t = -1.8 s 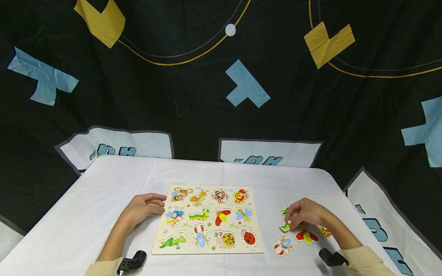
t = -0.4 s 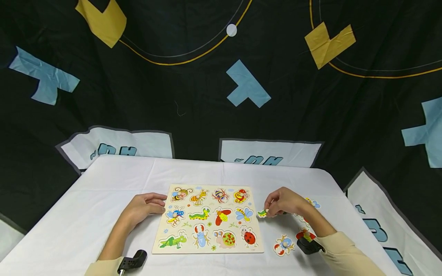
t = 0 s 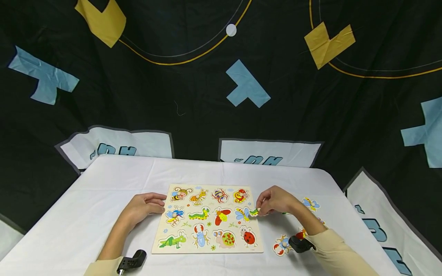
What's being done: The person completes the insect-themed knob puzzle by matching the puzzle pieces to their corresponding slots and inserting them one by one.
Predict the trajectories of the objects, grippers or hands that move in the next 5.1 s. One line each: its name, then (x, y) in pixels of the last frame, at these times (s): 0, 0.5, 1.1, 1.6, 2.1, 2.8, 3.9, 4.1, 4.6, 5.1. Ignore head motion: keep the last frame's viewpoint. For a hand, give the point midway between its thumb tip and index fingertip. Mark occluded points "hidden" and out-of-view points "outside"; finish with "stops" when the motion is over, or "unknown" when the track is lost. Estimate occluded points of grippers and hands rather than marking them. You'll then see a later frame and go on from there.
green caterpillar puzzle piece: (256, 212) (246, 212) (234, 210) (221, 211) (210, 212) (198, 215) stops
right hand: (252, 210) (244, 209) (231, 207) (218, 208) (209, 209) (200, 212) (193, 214) stops

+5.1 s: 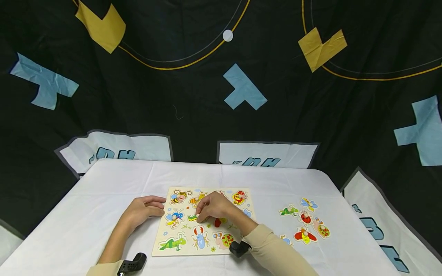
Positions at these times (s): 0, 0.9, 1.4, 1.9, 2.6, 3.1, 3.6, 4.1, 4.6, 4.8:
right hand: (193, 216) (206, 211) (222, 208) (237, 207) (254, 208) (267, 209) (280, 215) (288, 221) (295, 228) (297, 230)

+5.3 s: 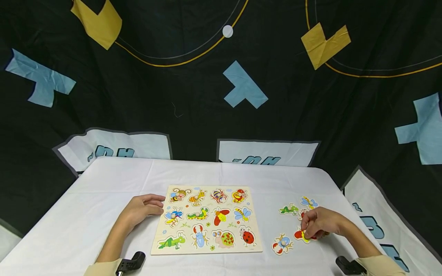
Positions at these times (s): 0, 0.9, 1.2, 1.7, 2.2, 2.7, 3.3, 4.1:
red-winged firefly puzzle piece: (305, 235) (303, 234) (300, 231) (285, 224) (275, 221) (265, 217) (249, 215) (232, 213)
right hand: (297, 230) (296, 229) (292, 226) (277, 219) (268, 216) (257, 212) (242, 209) (226, 209)

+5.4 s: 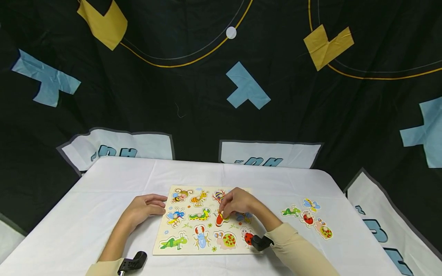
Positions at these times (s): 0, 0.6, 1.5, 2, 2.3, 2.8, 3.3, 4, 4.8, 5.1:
right hand: (217, 213) (216, 214) (218, 213) (224, 210) (230, 208) (245, 203) (264, 196) (286, 192) (305, 196) (307, 201)

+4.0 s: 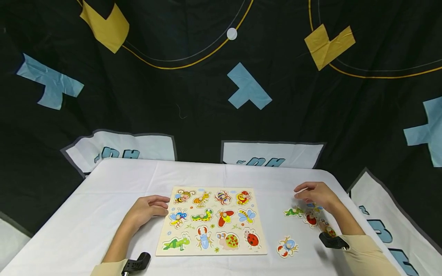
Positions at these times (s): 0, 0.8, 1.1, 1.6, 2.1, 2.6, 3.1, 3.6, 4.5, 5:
blue-winged dragonfly puzzle piece: (313, 205) (313, 205) (313, 205) (314, 205) (313, 205) (313, 204) (312, 202) (305, 201) (288, 202) (277, 204)
right hand: (288, 192) (308, 196) (309, 201) (309, 205) (309, 206) (308, 206) (308, 202) (301, 200) (283, 200) (272, 203)

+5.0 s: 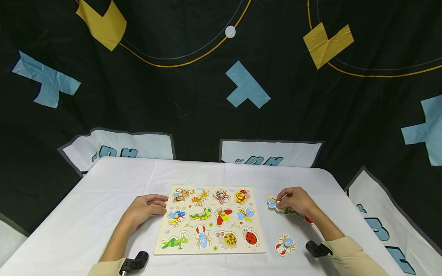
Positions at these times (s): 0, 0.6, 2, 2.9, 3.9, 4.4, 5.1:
blue-winged dragonfly puzzle piece: (275, 203) (262, 206) (245, 213) stops
right hand: (270, 202) (258, 205) (241, 212) (240, 214) (241, 214) (243, 212) (251, 207)

